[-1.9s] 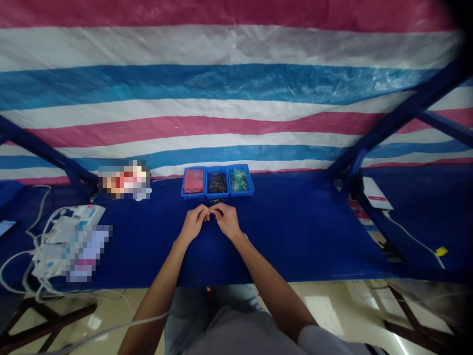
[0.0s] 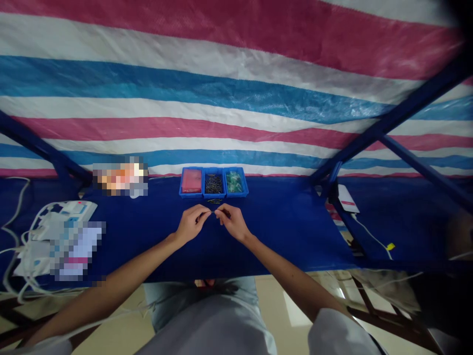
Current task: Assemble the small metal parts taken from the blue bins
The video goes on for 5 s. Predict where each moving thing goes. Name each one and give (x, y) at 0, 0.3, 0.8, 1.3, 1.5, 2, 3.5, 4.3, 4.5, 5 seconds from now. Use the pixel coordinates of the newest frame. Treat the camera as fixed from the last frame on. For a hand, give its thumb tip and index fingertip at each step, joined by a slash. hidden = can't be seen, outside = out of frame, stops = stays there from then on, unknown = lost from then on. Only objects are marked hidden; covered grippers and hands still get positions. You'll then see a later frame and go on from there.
small thin metal part: (213, 212) (215, 212) (218, 197) (215, 198) (214, 198) (214, 201) (215, 207) (210, 205) stops
left hand: (210, 213)/(212, 215) (211, 214)/(213, 215) (215, 197)/(213, 205) (202, 183)/(203, 184) (207, 196)/(209, 196) (209, 204)/(211, 205) (213, 209)/(215, 211) (209, 205)/(210, 209) stops
right hand: (216, 211)/(217, 217) (219, 212)/(219, 214) (221, 196)/(222, 204) (228, 180)/(226, 177) (223, 200)/(220, 202) (220, 204)/(220, 206) (217, 209)/(213, 209) (213, 205)/(210, 209) stops

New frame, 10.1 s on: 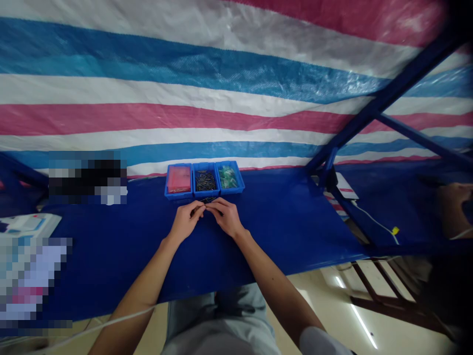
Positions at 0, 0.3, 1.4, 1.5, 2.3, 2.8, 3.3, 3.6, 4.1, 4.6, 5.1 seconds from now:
left hand: (205, 209)/(206, 212) (205, 209)/(206, 212) (203, 208)/(203, 213) (203, 208)/(203, 213) (201, 206)/(203, 209) (196, 203)/(196, 202) (197, 207)/(197, 206) (199, 208)/(198, 206) (199, 209)/(199, 209) (202, 208)/(203, 209) (201, 208)/(203, 210)
right hand: (209, 209)/(203, 207) (210, 208)/(205, 209) (211, 207)/(207, 208) (211, 206)/(208, 207) (213, 204)/(209, 205) (227, 188)/(226, 183) (221, 198)/(216, 196) (216, 202)/(211, 201) (210, 207)/(206, 205) (212, 205)/(207, 204) (209, 208)/(205, 205)

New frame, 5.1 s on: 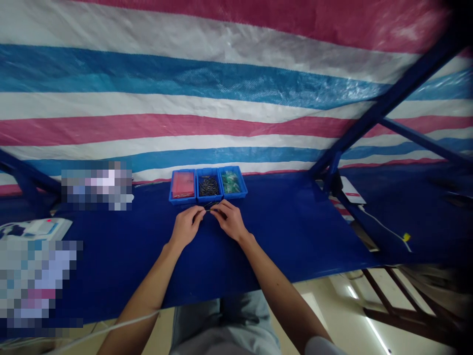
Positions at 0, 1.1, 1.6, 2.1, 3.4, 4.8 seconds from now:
right hand: (213, 211)/(209, 208) (211, 212)/(206, 210) (213, 211)/(211, 216) (214, 210)/(217, 219) (213, 211)/(208, 212) (212, 210)/(214, 219)

